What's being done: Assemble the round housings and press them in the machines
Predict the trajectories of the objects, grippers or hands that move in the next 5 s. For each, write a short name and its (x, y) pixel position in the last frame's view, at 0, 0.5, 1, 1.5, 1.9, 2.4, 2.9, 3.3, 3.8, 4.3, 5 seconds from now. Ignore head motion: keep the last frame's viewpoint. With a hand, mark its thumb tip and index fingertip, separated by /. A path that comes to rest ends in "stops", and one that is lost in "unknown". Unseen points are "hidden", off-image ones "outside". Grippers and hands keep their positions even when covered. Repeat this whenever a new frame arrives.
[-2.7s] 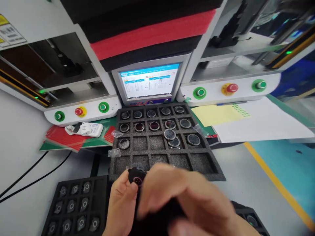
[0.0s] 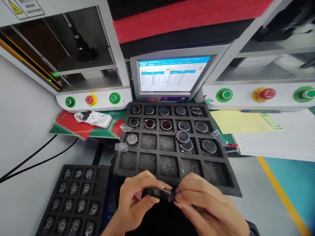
round black watch housing: (158, 194) (163, 191) (165, 193) (103, 159) (106, 165) (109, 164) (114, 164) (127, 168) (127, 167) (140, 149) (151, 138)
clear protective film: (121, 147) (121, 147) (121, 147) (121, 147) (117, 149) (118, 149) (121, 159) (120, 170) (126, 170) (146, 147) hidden
left hand: (161, 198)/(170, 188) (162, 194)/(169, 184) (161, 196)/(170, 185) (103, 159)/(105, 156) (104, 162)/(110, 160) (106, 163)/(112, 162) (107, 162)/(117, 160) (110, 169)/(127, 164) (123, 166)/(132, 163) (143, 152)/(146, 148) (159, 140)/(156, 143)
right hand: (178, 194)/(176, 203) (184, 186)/(185, 184) (184, 189)/(177, 195) (152, 169)/(146, 168) (125, 147)/(122, 139) (126, 149)/(128, 140) (128, 154)/(133, 144) (126, 167)/(133, 154) (130, 167)/(136, 157) (184, 164)/(190, 157) (236, 178)/(248, 171)

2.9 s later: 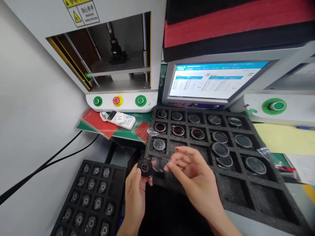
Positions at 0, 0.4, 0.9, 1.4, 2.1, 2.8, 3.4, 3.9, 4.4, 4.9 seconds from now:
round black watch housing: (145, 167) (161, 174) (163, 174) (173, 155) (182, 145) stops
round black watch housing: (220, 149) (220, 149) (220, 149) (220, 149) (220, 149) (255, 176) (250, 224) (231, 223) (224, 215) (221, 204)
clear protective film: (160, 164) (164, 177) (165, 177) (184, 154) hidden hidden hidden hidden hidden hidden
left hand: (143, 165)/(150, 164) (149, 173)/(163, 170) (163, 173)/(166, 169) (181, 159)/(184, 156) (197, 148)/(190, 151) (274, 167)/(268, 180) (259, 229)/(283, 229) (223, 221)/(249, 224) (218, 213)/(239, 213) (217, 202)/(234, 199)
right hand: (169, 160)/(174, 150) (173, 175)/(176, 162) (173, 175)/(178, 165) (237, 182)/(248, 176) outside outside outside (275, 233)/outside (262, 222)/(285, 229) (256, 210)/(291, 213)

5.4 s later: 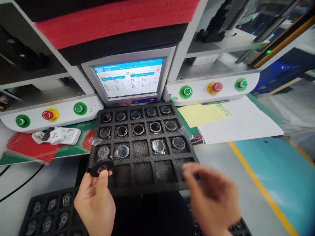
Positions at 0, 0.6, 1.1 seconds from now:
round black watch housing: (101, 168) (142, 171) (149, 190)
clear protective film: (183, 131) (184, 157) (152, 194)
left hand: (109, 167)/(108, 167) (139, 169)/(148, 167) (138, 182)/(159, 195)
right hand: (186, 169)/(200, 167) (188, 151)/(198, 139) (161, 185)/(151, 167)

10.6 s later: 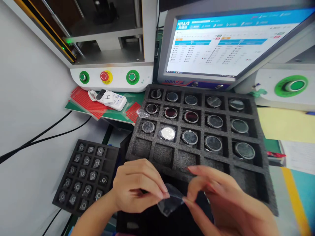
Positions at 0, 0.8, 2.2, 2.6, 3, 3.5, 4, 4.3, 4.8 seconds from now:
round black watch housing: (100, 151) (100, 151) (104, 162) (181, 193) (192, 181) (196, 171) (196, 176) (198, 179) (215, 194)
clear protective film: (170, 201) (134, 137) (132, 133) stops
clear protective film: hidden hidden (107, 161) (176, 192) (222, 169) (275, 143) (262, 140) stops
left hand: (168, 193)/(163, 200) (137, 134)/(130, 137) (109, 160)/(107, 161) (181, 197)/(188, 192) (186, 188)/(184, 172) (199, 168)/(187, 166) (195, 174)/(191, 174) (193, 183)/(194, 176) (211, 200)/(224, 176)

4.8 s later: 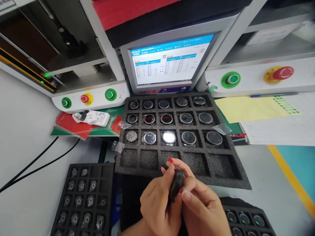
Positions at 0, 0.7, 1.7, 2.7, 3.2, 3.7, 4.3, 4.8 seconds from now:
round black watch housing: (176, 186) (178, 183) (175, 191) (170, 194) (167, 194) (169, 190) (160, 122) (167, 121)
left hand: (179, 192)/(179, 168) (181, 195)/(173, 170) (175, 197)/(179, 177) (174, 202)/(183, 181) (174, 203)/(184, 183) (173, 198)/(180, 178) (155, 126)/(160, 121) (205, 178)/(199, 168)
right hand: (179, 189)/(179, 198) (181, 194)/(178, 203) (187, 207)/(173, 162) (178, 198)/(176, 172) (176, 195)/(177, 176) (177, 194)/(181, 173) (213, 152)/(225, 157) (202, 173)/(222, 172)

